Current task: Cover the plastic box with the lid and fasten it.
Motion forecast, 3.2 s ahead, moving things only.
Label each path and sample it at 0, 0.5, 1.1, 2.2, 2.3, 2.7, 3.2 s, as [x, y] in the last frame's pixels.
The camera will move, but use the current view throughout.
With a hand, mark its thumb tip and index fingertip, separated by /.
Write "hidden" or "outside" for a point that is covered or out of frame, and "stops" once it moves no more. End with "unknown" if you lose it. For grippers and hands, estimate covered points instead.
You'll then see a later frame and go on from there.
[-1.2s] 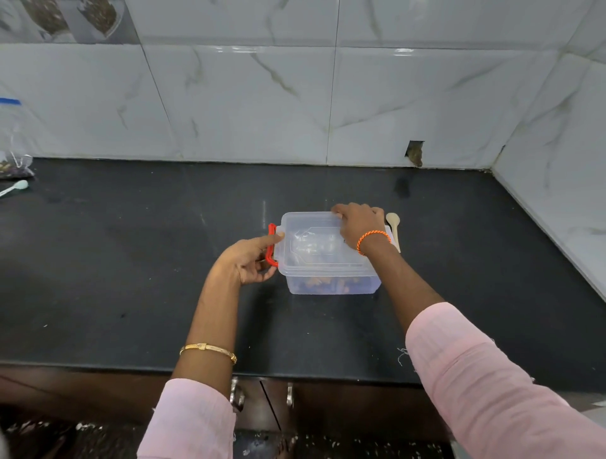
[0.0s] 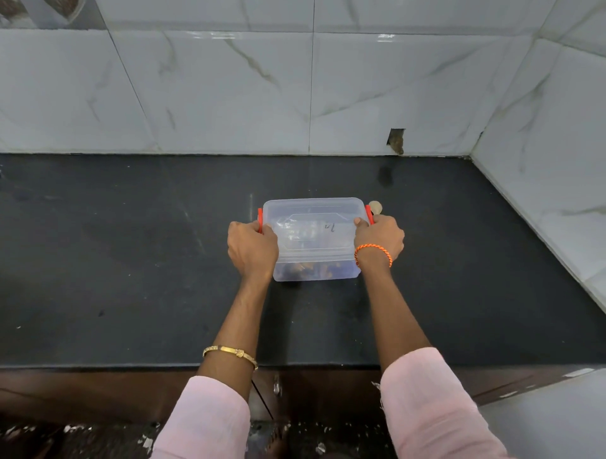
clear lidded plastic box with red latches: [315, 238] [307, 204] [279, 158] [278, 152] stops
small wooden spoon: [376, 211] [376, 211] [376, 211] [375, 216] [368, 212] [334, 167] [329, 171]
left hand: [261, 228]/[265, 245] [263, 190]/[258, 188] [249, 148]/[243, 146] [356, 213]/[360, 212] [355, 211]/[359, 211] [322, 173]/[328, 176] [322, 166]/[322, 178]
right hand: [360, 217]/[369, 225] [344, 198]/[352, 195] [307, 157]/[309, 154] [365, 224]/[382, 224] [364, 219]/[377, 221] [330, 170]/[341, 172] [329, 170]/[336, 176]

